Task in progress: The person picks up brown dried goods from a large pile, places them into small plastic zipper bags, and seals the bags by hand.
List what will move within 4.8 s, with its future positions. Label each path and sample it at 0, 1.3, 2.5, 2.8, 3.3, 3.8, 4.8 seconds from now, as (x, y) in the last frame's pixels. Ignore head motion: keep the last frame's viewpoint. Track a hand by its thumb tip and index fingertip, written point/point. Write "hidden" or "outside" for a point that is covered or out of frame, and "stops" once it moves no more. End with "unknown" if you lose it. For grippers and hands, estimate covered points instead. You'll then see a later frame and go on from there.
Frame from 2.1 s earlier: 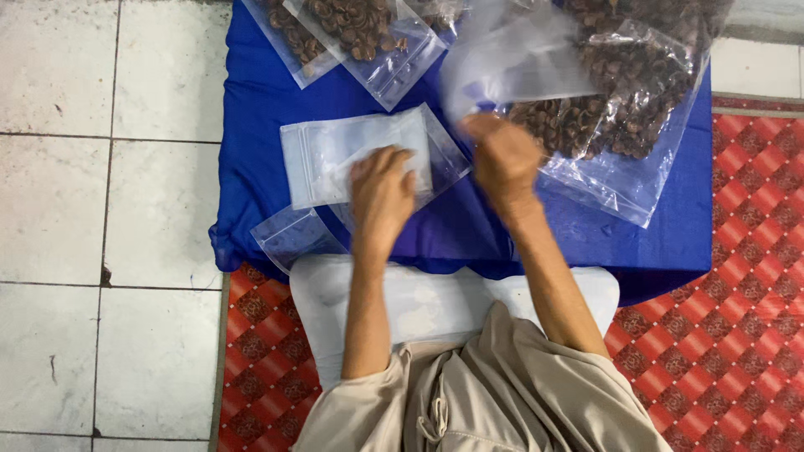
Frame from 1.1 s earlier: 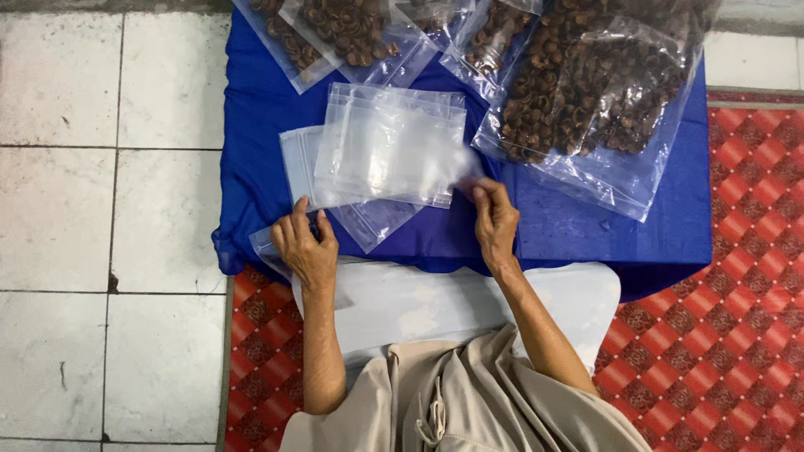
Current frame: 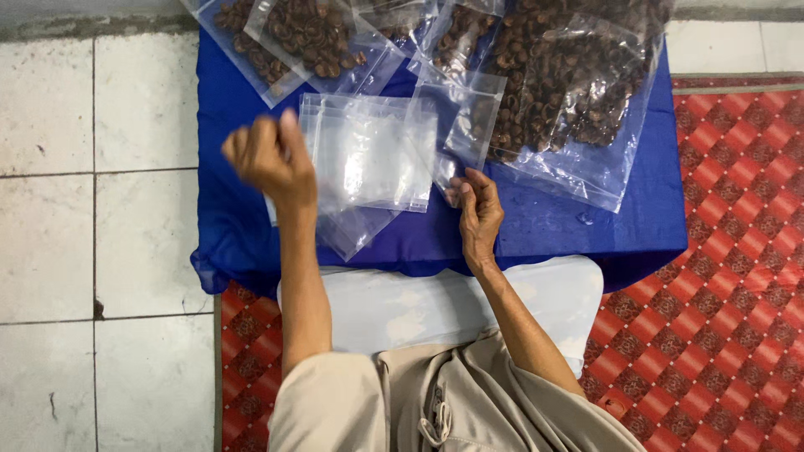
small clear zipper bag: (455, 126) (455, 100) (487, 135) (485, 136) (488, 138) stops
left hand: (290, 115)/(289, 142) (407, 91)/(394, 62) (429, 174)/(435, 162) (425, 174)/(431, 161) (426, 172)/(433, 160) (422, 176)/(430, 166) (432, 182)/(429, 177)
right hand: (467, 185)/(469, 171) (478, 180)/(471, 177) (444, 180)/(442, 166) (445, 183)/(442, 170) (447, 183)/(443, 169) (440, 189)/(439, 173) (439, 197)/(440, 176)

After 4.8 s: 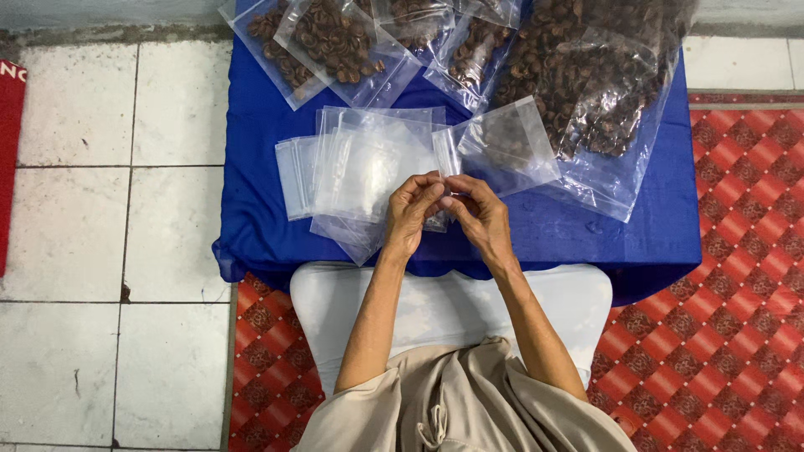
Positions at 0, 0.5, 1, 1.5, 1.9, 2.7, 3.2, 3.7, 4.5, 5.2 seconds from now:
small clear zipper bag: (498, 149) (499, 155) (502, 166) (506, 174) (508, 171) (484, 132) (467, 148) (455, 150) (448, 141) (423, 135)
left hand: (441, 184)/(439, 180) (442, 183)/(441, 179) (453, 190)/(448, 181) (464, 197)/(454, 181) (450, 197)/(451, 182) (448, 193)/(446, 180) (442, 193)/(431, 155) (432, 193)/(420, 153) (446, 169)/(449, 134) (419, 138)/(445, 119)
right hand: (447, 198)/(449, 178) (449, 195)/(450, 182) (458, 187)/(453, 185) (462, 191)/(459, 193) (462, 192)/(457, 198) (458, 193)/(455, 178) (485, 184)/(475, 166) (456, 202)/(449, 172) (454, 168)/(451, 129) (512, 206)/(504, 192)

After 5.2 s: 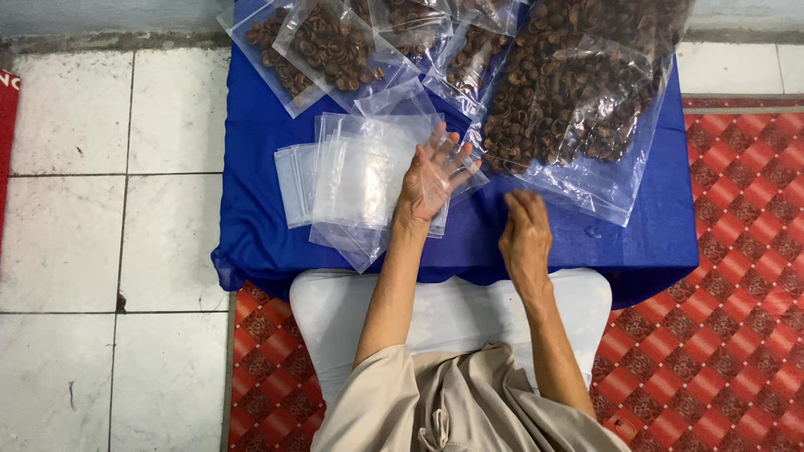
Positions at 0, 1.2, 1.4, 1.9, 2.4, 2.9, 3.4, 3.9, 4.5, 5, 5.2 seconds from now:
brown dried piece: hidden hidden hidden hidden hidden hidden hidden (480, 191) (424, 163) stops
right hand: (510, 212)/(502, 197) (565, 79)/(589, 73) (558, 101)/(581, 103) (541, 133)/(559, 109) (521, 190)/(528, 174) (513, 179)/(520, 169) (496, 194)/(501, 185) (467, 195)/(478, 181) (524, 193)/(530, 191) (518, 187)/(530, 184) (512, 185)/(526, 181)

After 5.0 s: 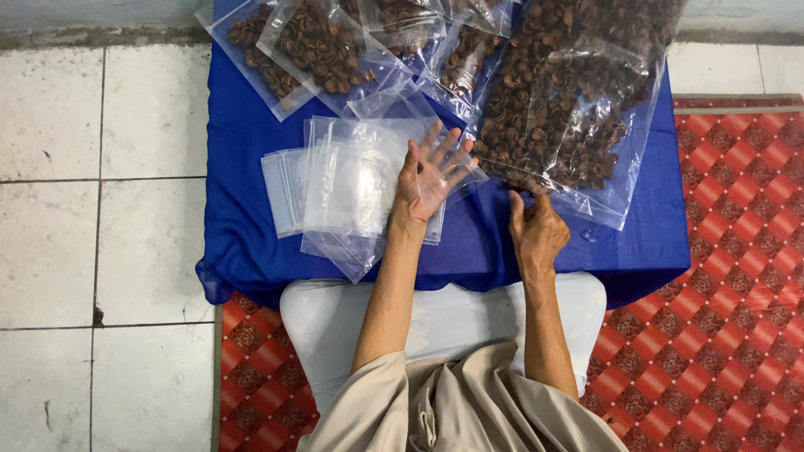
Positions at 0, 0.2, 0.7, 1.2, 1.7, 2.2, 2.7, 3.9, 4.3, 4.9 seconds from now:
brown dried piece: hidden hidden hidden hidden hidden (512, 178) (506, 194) (433, 185) stops
right hand: (514, 193)/(526, 189) (508, 190)/(523, 186) (517, 191)/(517, 187) (491, 200)/(489, 196) (498, 204)/(497, 195) (507, 179)/(513, 176) (508, 198)/(507, 195) (531, 195)/(544, 188) (536, 196)/(538, 195) (482, 207)/(481, 202)

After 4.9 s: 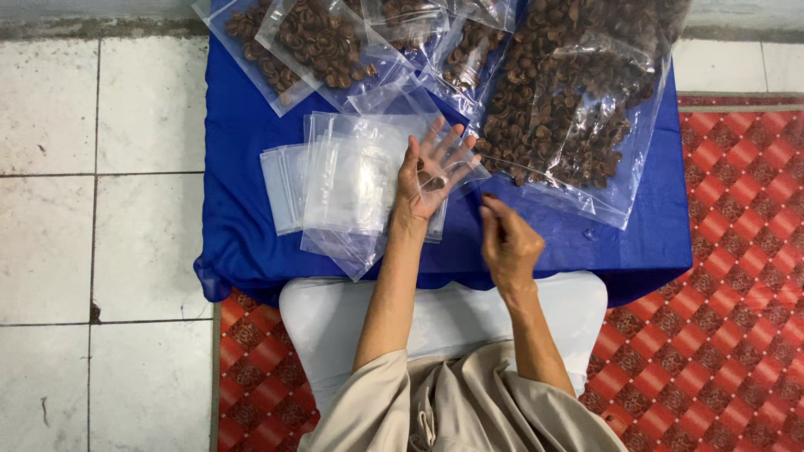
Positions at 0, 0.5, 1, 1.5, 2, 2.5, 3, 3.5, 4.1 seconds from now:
right hand: (485, 206)/(484, 201) (499, 202)/(497, 191) (491, 181)/(494, 169) (496, 182)/(497, 175) (508, 180)/(509, 168) (490, 176)/(501, 161) (500, 179)/(525, 162) (496, 178)/(506, 172) (506, 187)/(508, 179)

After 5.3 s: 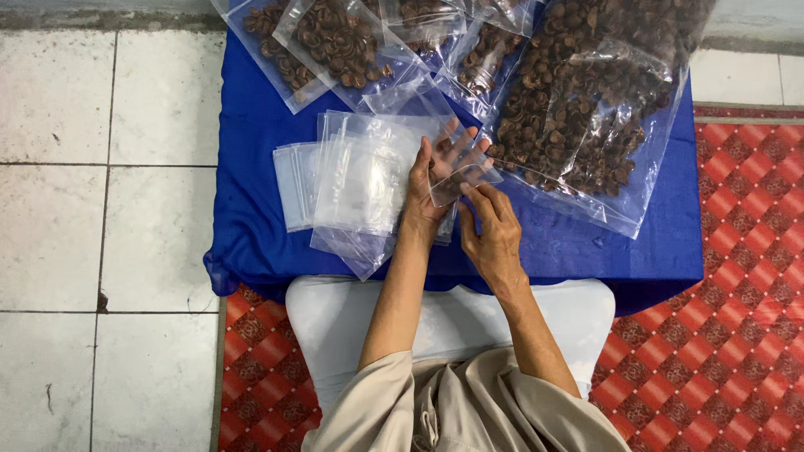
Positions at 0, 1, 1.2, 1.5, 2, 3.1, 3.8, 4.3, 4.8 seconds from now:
right hand: (464, 201)/(463, 188) (521, 220)/(511, 201) (540, 203)/(541, 182) (545, 191)/(547, 166) (526, 187)/(533, 177) (522, 207)/(524, 203) (470, 205)/(457, 195) (526, 206)/(520, 184) (552, 199)/(553, 177)

